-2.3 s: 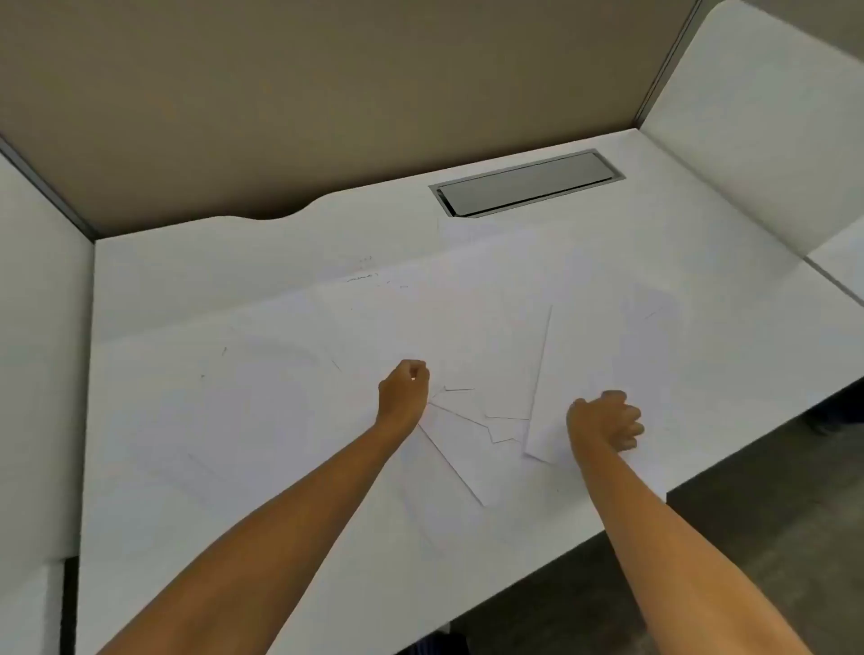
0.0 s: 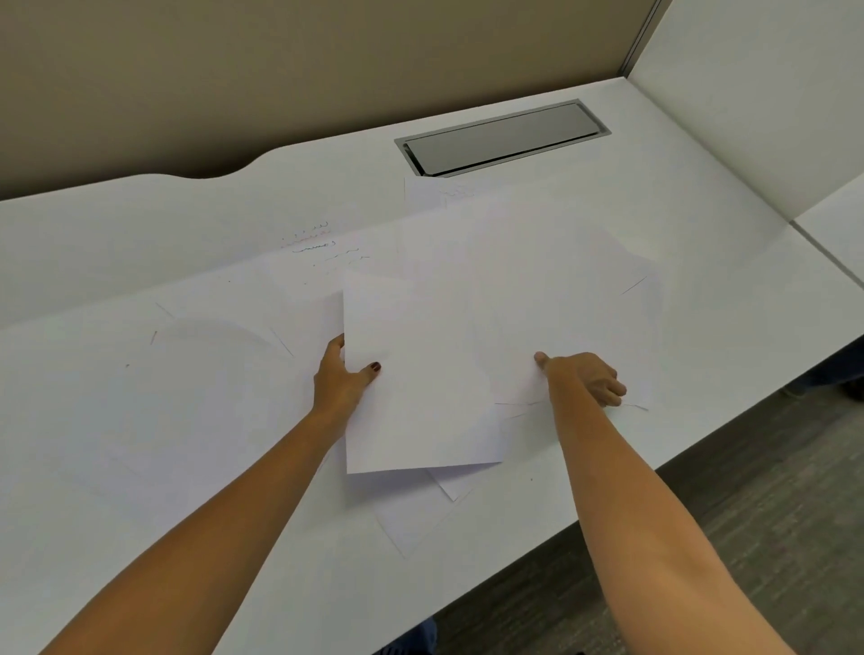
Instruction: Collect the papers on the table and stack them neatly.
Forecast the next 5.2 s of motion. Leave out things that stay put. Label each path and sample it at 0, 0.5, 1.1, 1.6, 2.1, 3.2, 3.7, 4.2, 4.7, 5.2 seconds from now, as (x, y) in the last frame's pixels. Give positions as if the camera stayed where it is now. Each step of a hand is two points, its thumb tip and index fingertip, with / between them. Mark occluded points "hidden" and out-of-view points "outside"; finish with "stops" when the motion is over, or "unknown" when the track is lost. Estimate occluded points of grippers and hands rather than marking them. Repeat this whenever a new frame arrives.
stack of white papers: (419, 375) (417, 374) (403, 388) (404, 388) (403, 387) (407, 384) (402, 382) (401, 378) (399, 364) (406, 315)
bunch of creased white sheets: hidden hidden (512, 333) (518, 327) (534, 331) (535, 313) (544, 327) (540, 298) (461, 320) hidden
left hand: (380, 361)/(349, 334) (377, 362)/(347, 337) (355, 368)/(341, 354) (354, 369)/(339, 356) (354, 369)/(339, 355) (357, 368)/(342, 355) (351, 370)/(340, 356) (352, 363)/(341, 348) (350, 334)/(347, 329) (384, 320)/(365, 303)

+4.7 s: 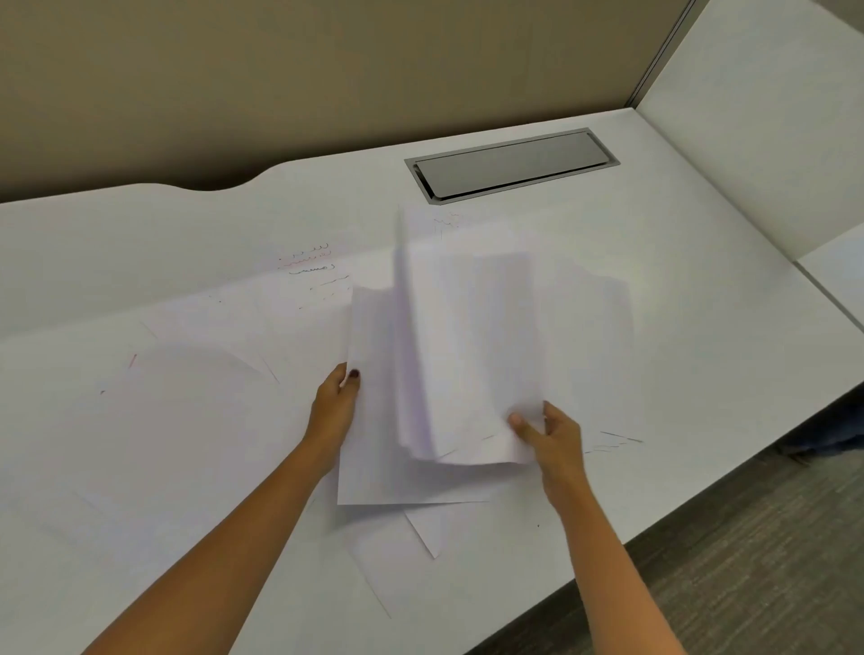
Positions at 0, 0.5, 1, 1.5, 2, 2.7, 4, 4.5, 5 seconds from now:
stack of white papers: (405, 398) (417, 352) (432, 275) (398, 345) (374, 406) (368, 438) (386, 436) (385, 433) (395, 438)
blank white sheet: hidden hidden hidden (522, 366) (518, 374) (534, 296) hidden hidden hidden
bunch of white sheets: hidden hidden hidden hidden hidden hidden (553, 360) (546, 371) (541, 318)
left hand: (355, 366)/(352, 358) (394, 357)/(375, 337) (377, 304)/(346, 268) (352, 301)/(333, 283) (328, 365)/(313, 357) (327, 380)/(317, 377) (333, 391)/(319, 383) (332, 382)/(320, 372) (346, 379)/(333, 369)
right hand: (507, 415)/(518, 406) (489, 386)/(508, 376) (488, 347)/(516, 329) (547, 348)/(567, 349) (522, 381)/(577, 386) (539, 300)/(557, 291) (581, 378)/(632, 400) (582, 384)/(603, 395) (556, 326)/(577, 316)

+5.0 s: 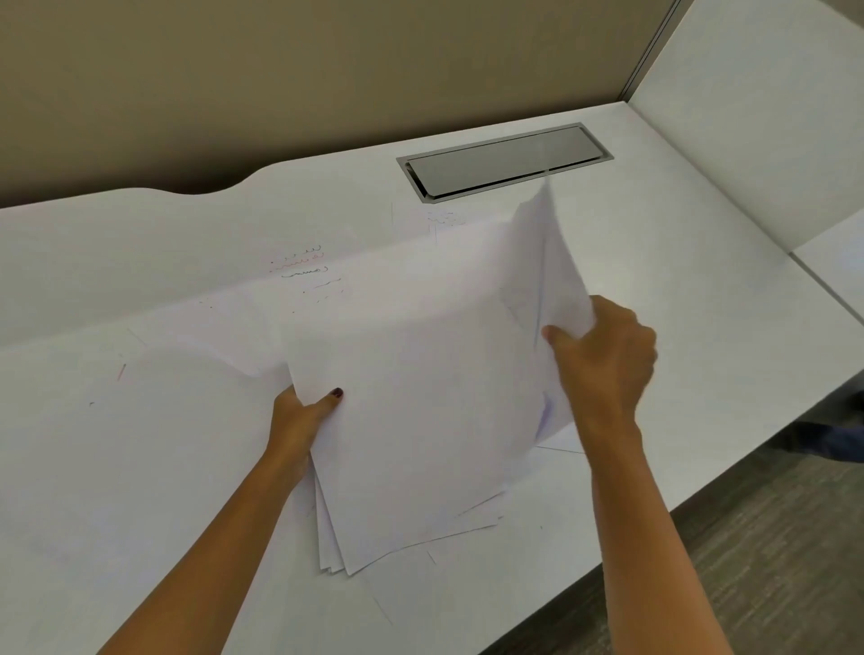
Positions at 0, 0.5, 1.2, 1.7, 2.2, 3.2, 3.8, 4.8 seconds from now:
stack of white papers: (394, 443) (405, 470) (404, 434) (426, 392) (452, 284) (360, 407) (368, 430) (384, 441)
bunch of white sheets: (540, 317) (448, 282) (413, 399) hidden hidden hidden hidden hidden
white sheet with small wavy lines: hidden hidden hidden hidden hidden (509, 379) (509, 375) (387, 399)
left hand: (342, 384)/(328, 374) (337, 382)/(344, 386) (330, 355)/(334, 361) (384, 355)/(368, 333) (393, 283)/(358, 253) (312, 355)/(293, 350) (323, 379)/(310, 378) (287, 367)/(298, 383)
right hand: (556, 325)/(576, 314) (499, 322)/(490, 299) (452, 453)/(476, 407) (484, 375)/(505, 373) (517, 342)/(530, 321) (533, 386)/(585, 399) (583, 362)/(588, 363) (462, 406)/(464, 405)

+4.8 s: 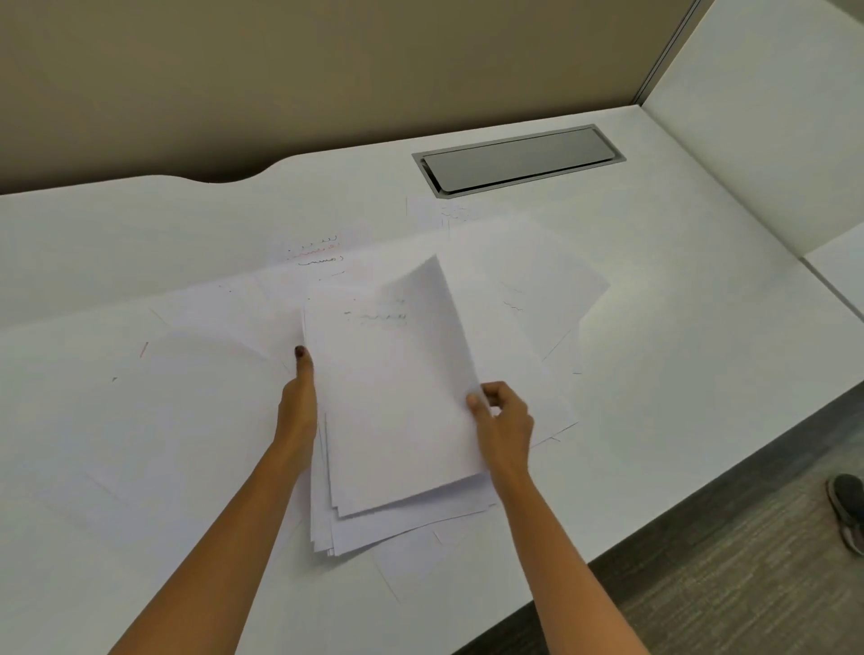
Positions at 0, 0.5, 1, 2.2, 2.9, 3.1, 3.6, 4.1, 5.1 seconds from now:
stack of white papers: (394, 425) (387, 423) (386, 421) (384, 415) (382, 421) (379, 428) (378, 412) stops
white sheet with small wavy lines: (398, 385) (387, 396) (385, 397) hidden hidden hidden hidden hidden hidden
blank white sheet: (513, 365) (503, 360) (543, 285) (382, 394) hidden hidden hidden hidden hidden
blank white sheet: hidden hidden hidden (490, 335) (452, 319) (393, 369) (373, 382) hidden hidden
left hand: (304, 349)/(312, 367) (328, 389)/(311, 373) (327, 388)/(313, 372) (324, 392)/(312, 377) (316, 386)/(314, 375) (281, 363)/(301, 377) (328, 399)/(310, 380) stops
right hand: (471, 394)/(474, 393) (493, 366)/(548, 359) (565, 317)/(574, 331) (464, 356)/(507, 358) (485, 367)/(483, 358) (420, 420)/(430, 407) (491, 345)/(540, 361) (487, 346)/(527, 356) (479, 338)/(518, 346)

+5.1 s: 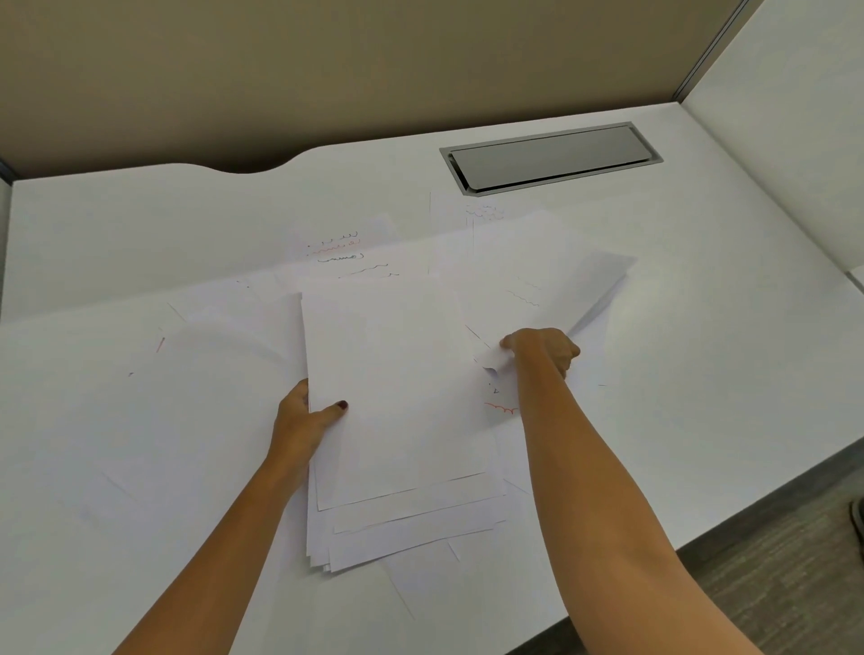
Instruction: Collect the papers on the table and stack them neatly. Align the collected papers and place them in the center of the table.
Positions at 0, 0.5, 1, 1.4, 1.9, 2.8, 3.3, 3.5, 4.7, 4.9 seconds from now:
stack of white papers: (394, 416) (394, 415) (391, 414) (392, 413) (397, 409) (420, 373) (451, 270) (445, 330) (377, 344) (313, 303)
bunch of faintly marked white sheets: (540, 290) (537, 287) (533, 285) (503, 270) (553, 229) (420, 351) hidden hidden hidden hidden
left hand: (347, 400)/(334, 378) (345, 399)/(331, 378) (343, 398)/(331, 376) (344, 399)/(331, 377) (348, 397)/(336, 372) (367, 374)/(349, 336) (364, 306)/(335, 256) (360, 315)/(319, 266) (296, 314)/(291, 299) (228, 304)/(217, 285)
right hand: (504, 346)/(545, 356) (512, 347)/(549, 353) (501, 339)/(527, 349) (502, 324)/(528, 336) (558, 315)/(574, 298) (475, 387)/(502, 371) (514, 337)/(561, 304) (502, 354)/(532, 325) (530, 369)/(534, 351) (429, 405)/(435, 371)

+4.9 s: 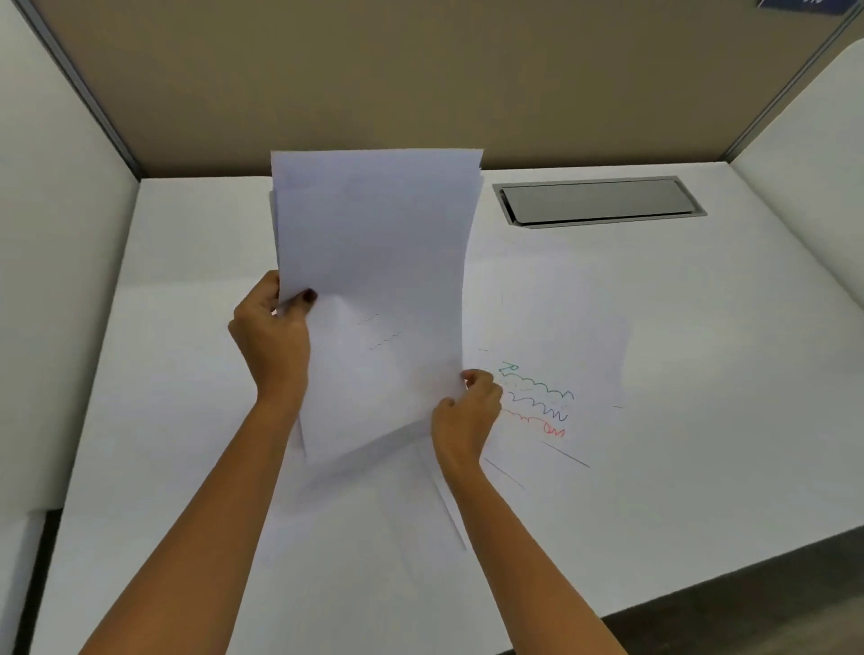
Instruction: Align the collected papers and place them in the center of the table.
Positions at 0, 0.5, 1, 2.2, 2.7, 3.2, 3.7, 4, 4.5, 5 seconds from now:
stack of white papers: (375, 297) (260, 263) (308, 334) (388, 415) (390, 415) (394, 432) stops
blank white sheet: hidden (329, 432) (442, 363) (388, 397) (390, 399) hidden hidden hidden hidden hidden
white sheet with green, blue and red squiggles: (560, 351) (560, 351) (560, 351) (560, 360) (572, 351) (414, 391) (394, 407) (393, 406) (392, 404) hidden
blank white sheet: hidden hidden hidden hidden hidden (558, 321) (554, 325) (552, 321) (524, 295) (397, 402)
left hand: (310, 288)/(303, 273) (216, 290)/(196, 276) (250, 333)/(231, 316) (337, 409)/(311, 387) (341, 409)/(318, 385) (311, 383)/(322, 387) (340, 407)/(326, 390) (335, 408)/(324, 392) (332, 406)/(328, 388) (344, 405)/(328, 390)
right hand: (459, 406)/(468, 376) (339, 435)/(389, 396) (483, 371)/(494, 369) (555, 391)/(606, 415) (546, 370)/(556, 364) (438, 439)/(450, 416) (568, 358)/(609, 374) (557, 352)/(605, 368) (528, 348)/(531, 338) (470, 381)/(517, 395)

